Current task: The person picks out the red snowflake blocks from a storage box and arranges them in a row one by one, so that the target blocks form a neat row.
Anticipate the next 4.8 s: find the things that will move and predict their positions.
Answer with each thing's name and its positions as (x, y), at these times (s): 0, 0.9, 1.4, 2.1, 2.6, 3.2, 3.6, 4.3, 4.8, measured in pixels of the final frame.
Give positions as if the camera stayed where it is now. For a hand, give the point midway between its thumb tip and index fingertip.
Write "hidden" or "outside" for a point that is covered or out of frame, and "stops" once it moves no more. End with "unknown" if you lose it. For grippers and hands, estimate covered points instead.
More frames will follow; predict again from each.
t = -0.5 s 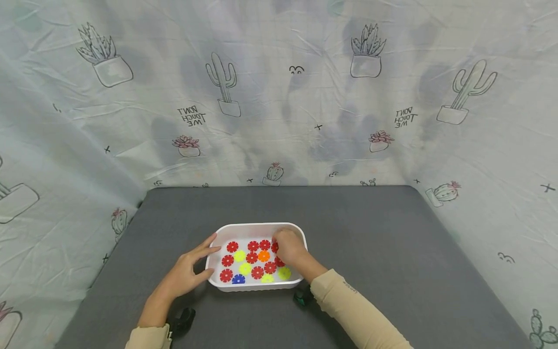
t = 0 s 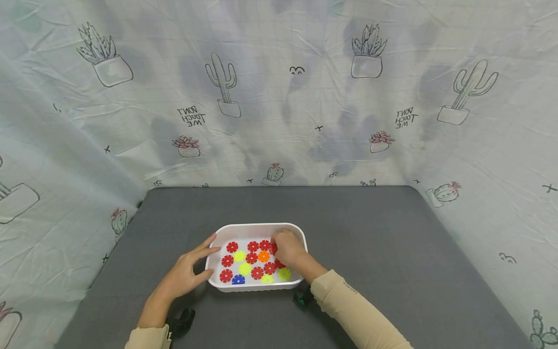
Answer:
red snowflake block: (274, 248) (275, 243) (274, 238) (305, 221) (314, 211) stops
right hand: (270, 252) (269, 246) (272, 239) (304, 221) (313, 212) (312, 210) (312, 210) (315, 207) (302, 214)

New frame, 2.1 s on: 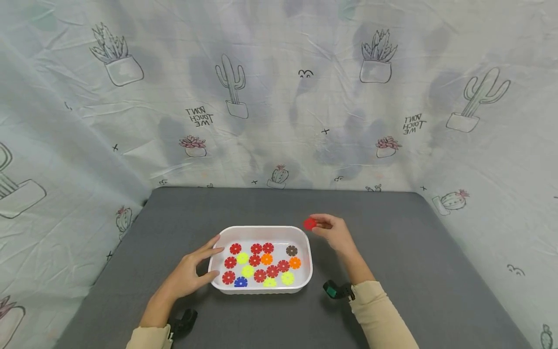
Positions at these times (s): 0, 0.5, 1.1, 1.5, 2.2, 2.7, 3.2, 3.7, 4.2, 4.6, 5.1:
red snowflake block: (310, 224) (318, 214) stops
right hand: (309, 224) (318, 215) (317, 213) (317, 214) (320, 211) (306, 217) (299, 233) (282, 245) (275, 256) (278, 265) (279, 269)

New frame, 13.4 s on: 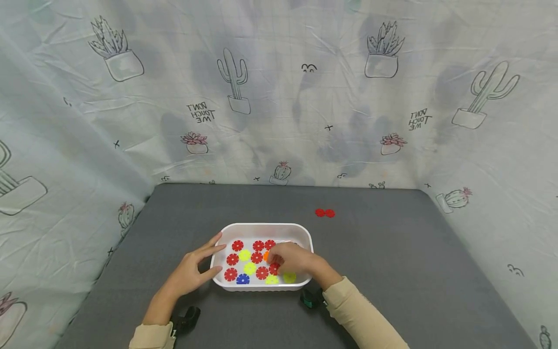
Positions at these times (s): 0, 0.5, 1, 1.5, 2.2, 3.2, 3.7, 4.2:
red snowflake block: (274, 269) (275, 268) (275, 268) (274, 268) (276, 263) (297, 230) (325, 214) (339, 209)
right hand: (270, 272) (269, 273) (270, 274) (268, 275) (272, 266) (295, 230) (324, 215) (339, 211)

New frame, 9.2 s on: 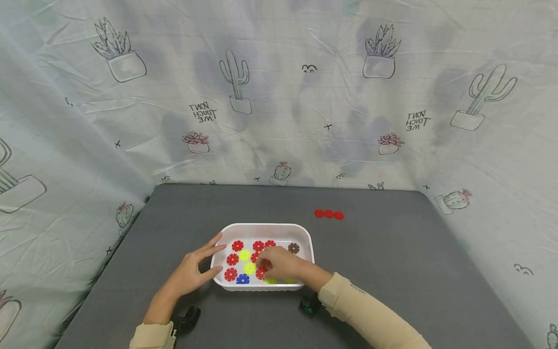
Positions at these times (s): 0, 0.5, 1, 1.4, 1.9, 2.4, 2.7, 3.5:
red snowflake block: (261, 273) (261, 274) (260, 274) (260, 272) (261, 265) (281, 242) (304, 226) (348, 214)
right hand: (257, 276) (256, 276) (256, 276) (255, 273) (259, 264) (280, 241) (303, 226) (349, 214)

